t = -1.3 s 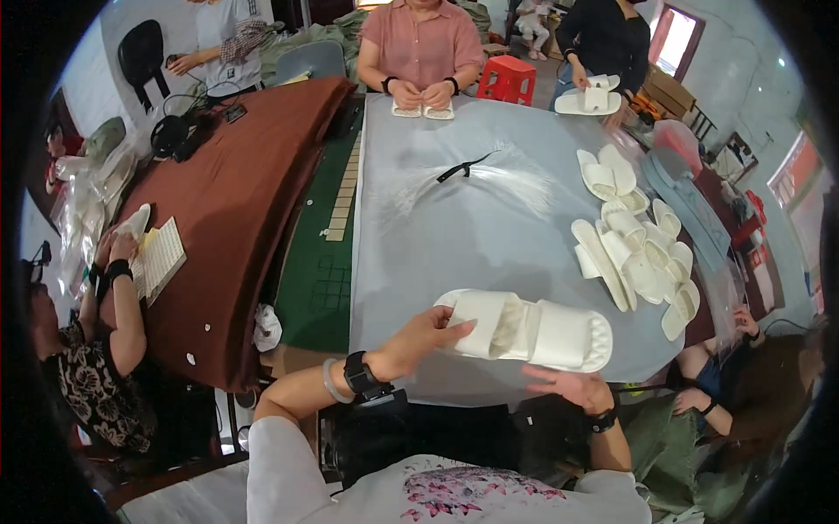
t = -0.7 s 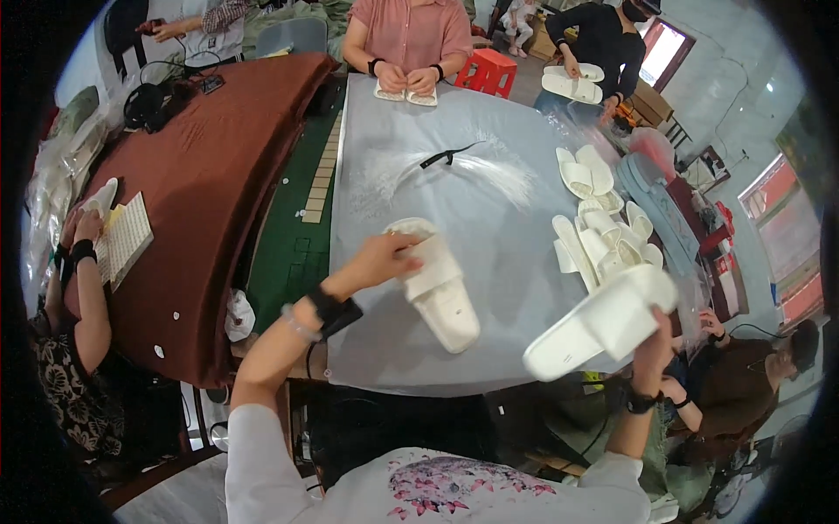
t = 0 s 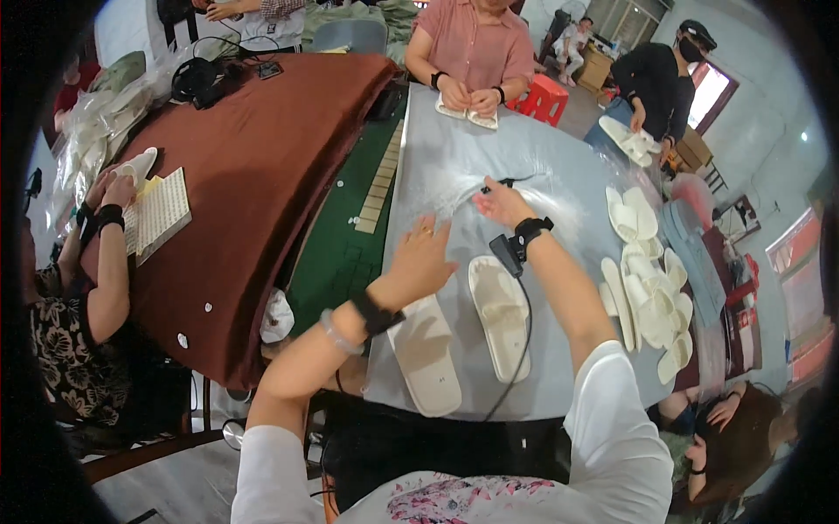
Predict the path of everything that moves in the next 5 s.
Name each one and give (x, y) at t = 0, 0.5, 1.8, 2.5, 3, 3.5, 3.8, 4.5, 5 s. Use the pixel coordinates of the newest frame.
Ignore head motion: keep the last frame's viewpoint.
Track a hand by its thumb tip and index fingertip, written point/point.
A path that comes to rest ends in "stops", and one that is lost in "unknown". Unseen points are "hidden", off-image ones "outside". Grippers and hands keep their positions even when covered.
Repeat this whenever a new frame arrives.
white slide slipper: (501, 318) (501, 318) (501, 318) (501, 318) (501, 318) (501, 318) (501, 318) (483, 329) (486, 333)
thin clear plastic tie: hidden (482, 189) (384, 315) hidden hidden (452, 306) (487, 305) hidden hidden
left hand: (454, 264)/(446, 225) (458, 212)/(469, 189) (395, 333)/(411, 326) (419, 356)/(432, 354) (421, 342)/(430, 340) (434, 342)/(435, 326) (471, 294)/(474, 297) (495, 296)/(483, 290) (496, 287)/(487, 285)
right hand: (485, 179)/(479, 187) (476, 194)/(471, 198) (502, 411)/(491, 419) (579, 303)/(574, 306) (406, 297)/(413, 298) (483, 294)/(475, 295) (524, 317)/(513, 316) (484, 323)/(476, 318) (491, 322)/(483, 314)

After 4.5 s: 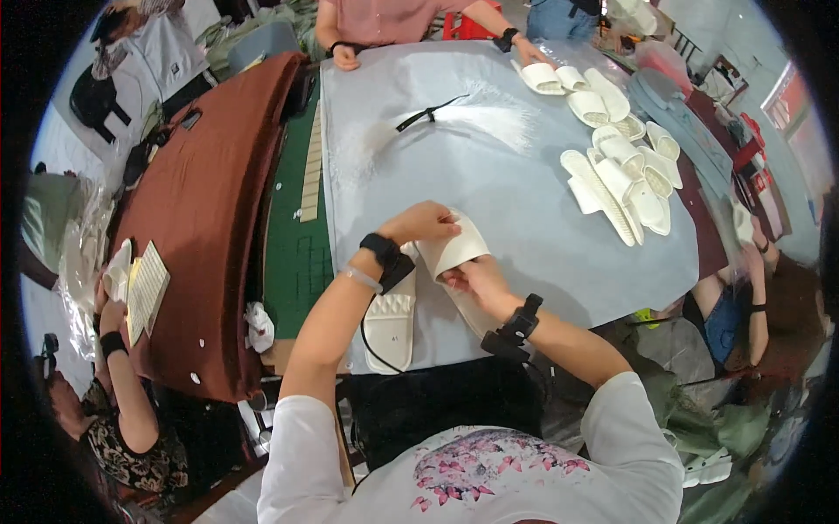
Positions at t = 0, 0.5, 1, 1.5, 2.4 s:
white slide slipper: (459, 266) (463, 269) (461, 287) stops
left hand: (458, 229)/(448, 226) (454, 219)/(449, 220) (434, 206)/(433, 200) (411, 208)/(415, 196) (423, 224)/(427, 223)
right hand: (456, 260)/(448, 257) (461, 257)/(453, 251) (433, 228)/(432, 225) (447, 192)/(433, 185) (443, 216)/(435, 209)

